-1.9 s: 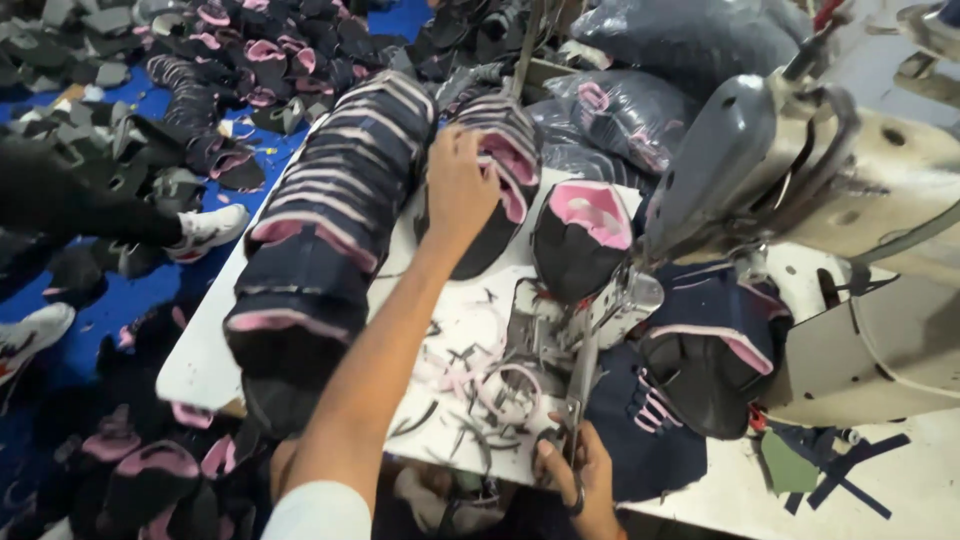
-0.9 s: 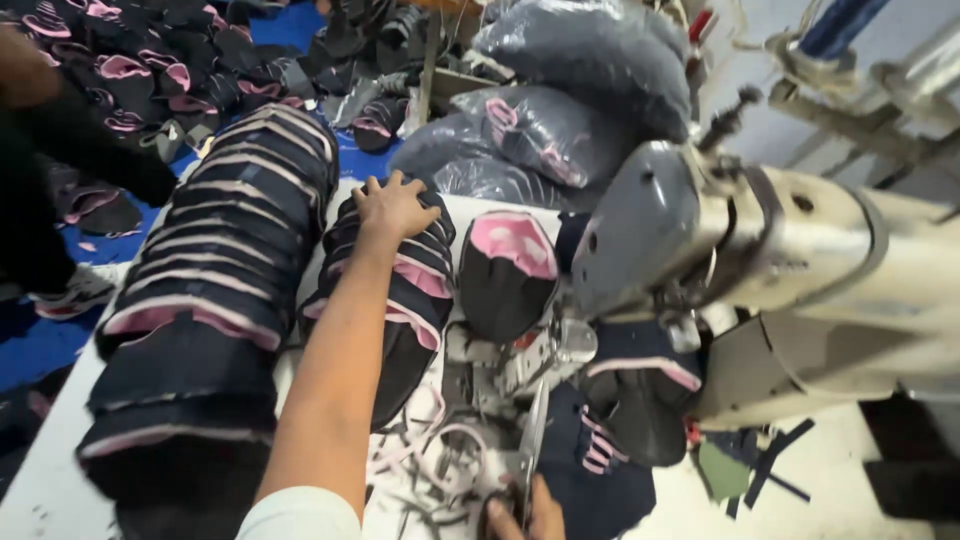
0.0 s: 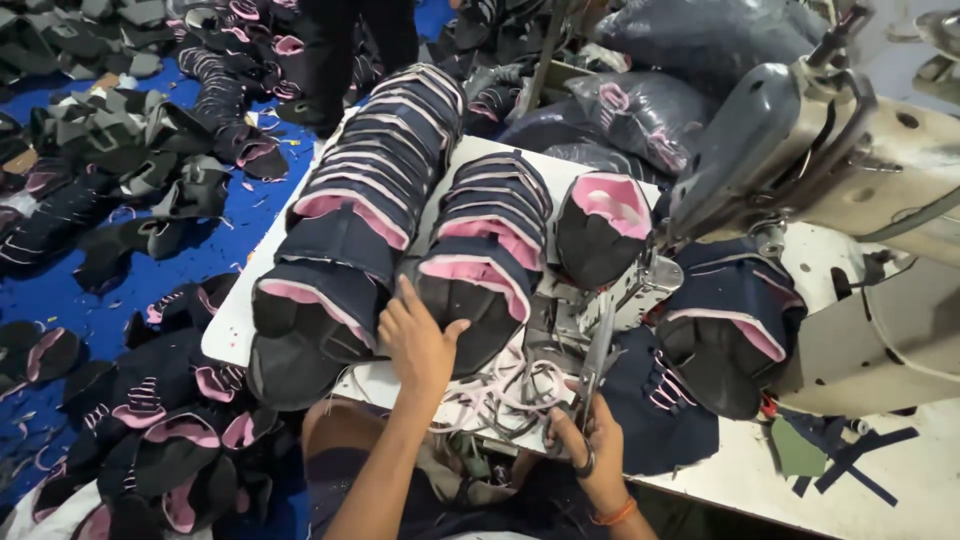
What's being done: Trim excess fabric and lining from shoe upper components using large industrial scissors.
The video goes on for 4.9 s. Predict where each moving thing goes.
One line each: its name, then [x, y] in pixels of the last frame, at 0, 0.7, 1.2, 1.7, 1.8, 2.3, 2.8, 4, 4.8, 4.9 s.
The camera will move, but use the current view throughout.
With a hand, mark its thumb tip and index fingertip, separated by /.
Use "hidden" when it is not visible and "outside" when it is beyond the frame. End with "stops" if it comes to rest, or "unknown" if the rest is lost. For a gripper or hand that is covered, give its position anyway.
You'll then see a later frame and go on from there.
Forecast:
large metal scissors: [588, 387] [595, 345] [610, 364] [598, 352] [585, 343] [556, 378] [560, 388] [570, 379] [560, 408] [554, 407]
navy shoe upper with pink lining: [473, 307] [511, 447] [573, 450] [559, 443] [549, 439] [472, 424] [466, 432] [424, 430] [365, 458] [350, 450]
left hand: [465, 320]/[405, 279] [487, 420]/[483, 382] [349, 263]/[346, 256] [396, 328]/[385, 319] [460, 381]/[461, 344] [466, 360]/[469, 354] [487, 388]/[491, 365] [435, 337]/[472, 317] [403, 348]/[439, 323] [369, 335]/[406, 313]
right hand: [557, 412]/[562, 386] [561, 373]/[585, 345] [580, 400]/[584, 376] [564, 403]/[571, 370] [549, 397]/[556, 360] [520, 421]/[531, 387] [519, 426]/[534, 393] [510, 418]/[525, 389] [499, 448]/[509, 413] [500, 461]/[502, 421]

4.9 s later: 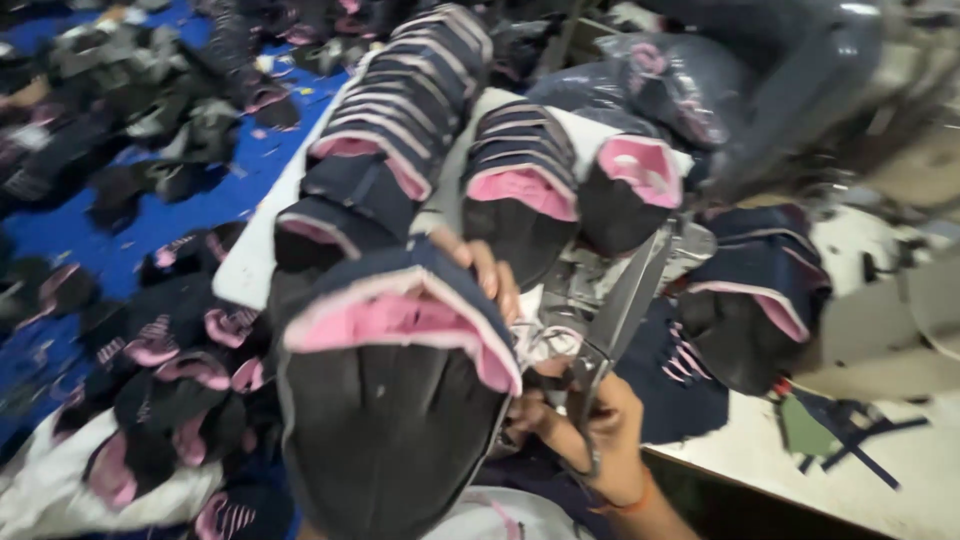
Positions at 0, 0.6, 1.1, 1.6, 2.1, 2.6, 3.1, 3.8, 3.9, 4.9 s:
large metal scissors: [594, 368] [492, 433] [488, 438] [494, 438] [509, 427] [516, 413] [495, 444] [499, 430] [487, 454] [477, 450]
navy shoe upper with pink lining: [398, 390] [354, 348] [354, 352] [346, 355] [340, 349] [349, 361] [302, 347] [279, 358] [274, 348] [303, 358]
left hand: [419, 280]/[460, 258] [374, 236]/[397, 222] [392, 246]/[417, 237] [406, 259]/[438, 253] [409, 270]/[450, 267] [421, 291]/[481, 292] [393, 258]/[422, 258] [395, 261]/[428, 253] [380, 274]/[412, 246] [369, 293]/[434, 283]
right hand: [535, 417]/[539, 378] [551, 498]/[471, 478] [518, 512]/[475, 478] [520, 522]/[478, 469] [526, 499]/[498, 462] [540, 490]/[500, 453] [555, 495]/[475, 468] [537, 502]/[484, 472] [558, 504]/[472, 481] [479, 519]/[459, 493]

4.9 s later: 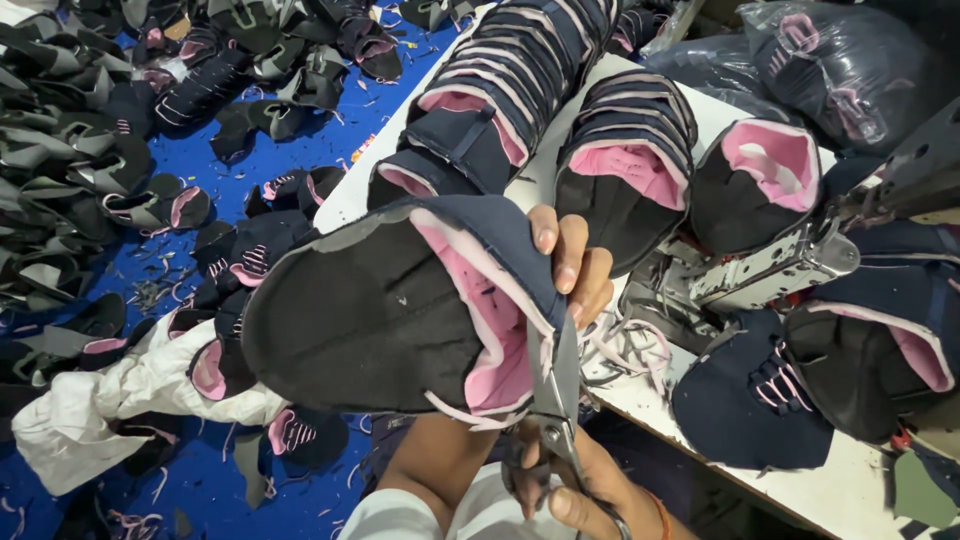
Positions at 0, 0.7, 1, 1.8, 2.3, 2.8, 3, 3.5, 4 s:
large metal scissors: [555, 428] [549, 448] [567, 431] [576, 432] [570, 435] [572, 429] [576, 419] [591, 406] [594, 401]
navy shoe upper with pink lining: [405, 307] [401, 298] [421, 310] [421, 314] [393, 313] [407, 304] [409, 291] [414, 302] [424, 299]
left hand: [475, 251]/[545, 251] [469, 251]/[538, 251] [525, 265]/[566, 265] [526, 289]/[581, 292] [526, 292]/[571, 299] [521, 281]/[580, 292] [519, 278]/[582, 285] [478, 334]/[567, 326] [525, 275]/[572, 273]
right hand: [550, 496]/[531, 466] [596, 512]/[520, 474] [620, 509]/[527, 461] [618, 504]/[543, 471] [580, 492]/[557, 473] [604, 493]/[551, 472] [584, 487]/[557, 458] [634, 480]/[566, 441] [632, 474]/[562, 431]

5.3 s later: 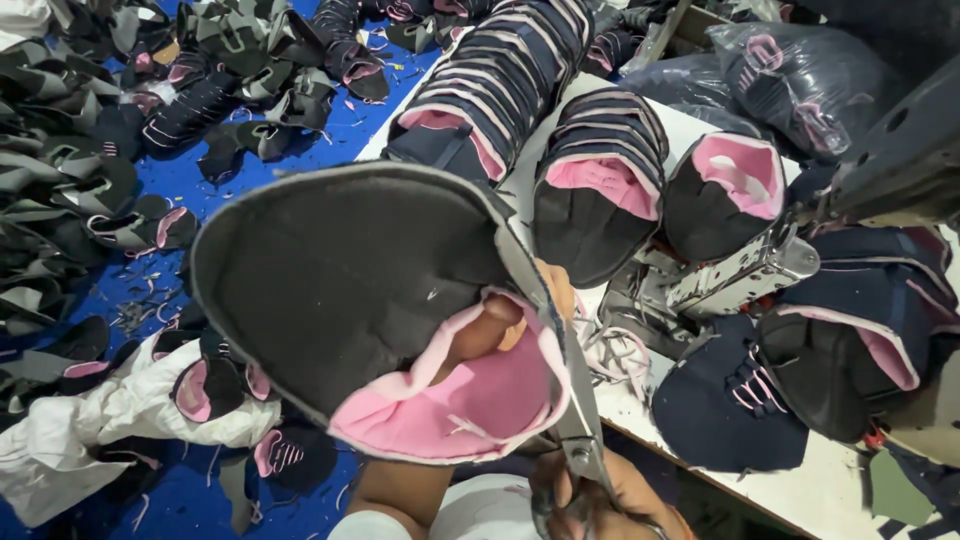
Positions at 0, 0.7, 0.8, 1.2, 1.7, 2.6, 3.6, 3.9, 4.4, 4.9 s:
large metal scissors: [582, 447] [590, 433] [592, 437] [586, 443] [594, 460] [617, 445] [635, 447] [638, 459] [581, 519] [599, 480]
navy shoe upper with pink lining: [387, 307] [419, 310] [424, 303] [406, 316] [415, 321] [463, 352] [508, 332] [508, 331] [493, 396] [450, 429]
left hand: [464, 403]/[497, 409] [462, 420]/[496, 417] [463, 425]/[495, 420] [470, 435]/[500, 427] [470, 435]/[498, 421] [479, 430]/[503, 408] [536, 393]/[555, 365] [576, 339]/[591, 313] [492, 310]/[529, 298] [340, 360]/[486, 364]
right hand: [584, 513]/[564, 500] [647, 495]/[560, 435] [632, 506]/[566, 458] [648, 497]/[559, 472] [638, 516]/[565, 497] [644, 514]/[609, 504] [664, 536]/[621, 503] [635, 538]/[625, 510] outside outside/[599, 517]

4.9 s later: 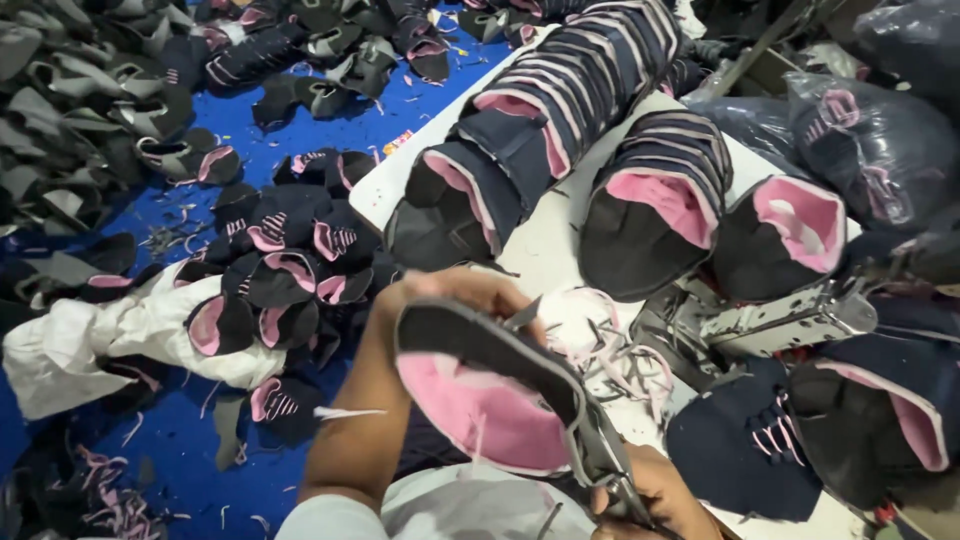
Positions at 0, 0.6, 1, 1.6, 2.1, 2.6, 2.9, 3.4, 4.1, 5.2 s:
large metal scissors: [612, 472] [583, 420] [613, 412] [616, 444] [599, 438] [606, 435] [592, 436] [583, 432] [591, 439] [591, 438]
navy shoe upper with pink lining: [487, 390] [475, 407] [512, 386] [516, 266] [524, 272] [514, 279] [513, 281] [507, 289] [506, 295] [520, 296]
left hand: [423, 292]/[541, 332] [507, 366]/[563, 365] [507, 359]/[548, 318] [508, 301]/[484, 210] [512, 307]/[493, 216] [506, 325]/[503, 236] [506, 326]/[504, 243] [500, 333]/[504, 255] [499, 340]/[513, 257] [511, 312]/[482, 235]
right hand: [595, 528]/[606, 507] [577, 449]/[593, 426] [601, 431]/[623, 407] [601, 494]/[581, 427] [587, 488]/[566, 442] [581, 495]/[575, 449] [550, 478]/[568, 464] [551, 487]/[560, 453] [553, 482]/[567, 454] [549, 469]/[559, 454]

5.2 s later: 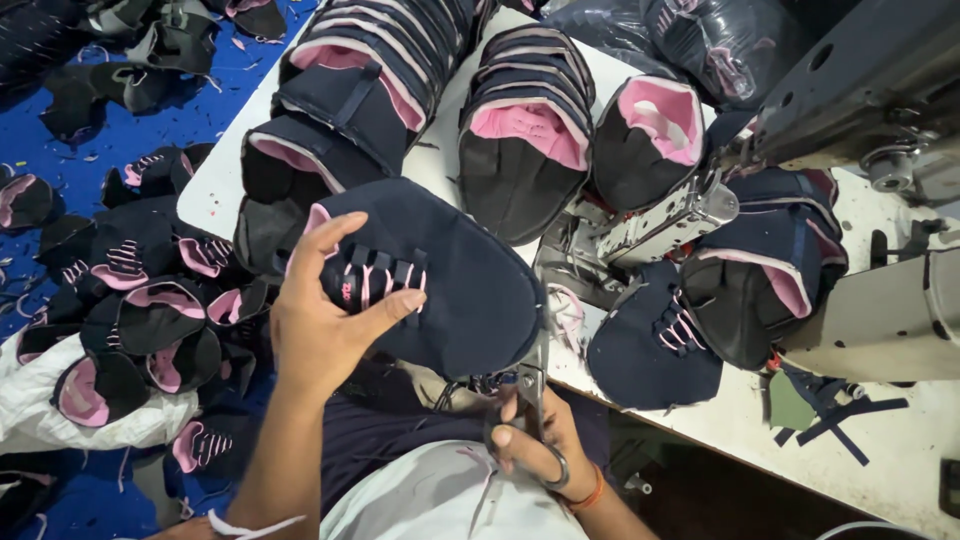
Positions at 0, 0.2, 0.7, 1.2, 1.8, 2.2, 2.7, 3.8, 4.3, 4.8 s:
large metal scissors: [533, 390] [537, 379] [539, 376] [540, 369] [536, 368] [561, 352] [596, 334] [594, 315] [617, 294] [615, 292]
navy shoe upper with pink lining: [420, 278] [429, 283] [428, 285] [429, 284] [414, 290] [436, 277] [506, 272] [518, 235] [518, 239] [505, 230]
left hand: [415, 297]/[356, 223] [421, 305]/[368, 239] [419, 302]/[371, 252] [415, 301]/[369, 253] [404, 306]/[359, 258] [403, 289]/[362, 238] [495, 324]/[451, 251] [521, 302]/[457, 234] [518, 306]/[460, 234] [504, 298]/[452, 221]
right hand: [500, 435]/[506, 416] [501, 430]/[508, 408] [504, 421]/[513, 406] [509, 425]/[514, 397] [509, 420]/[514, 396] [523, 402]/[525, 366] [540, 381]/[555, 350] [545, 348]/[564, 342] [580, 343]/[583, 318] [575, 340]/[582, 319]

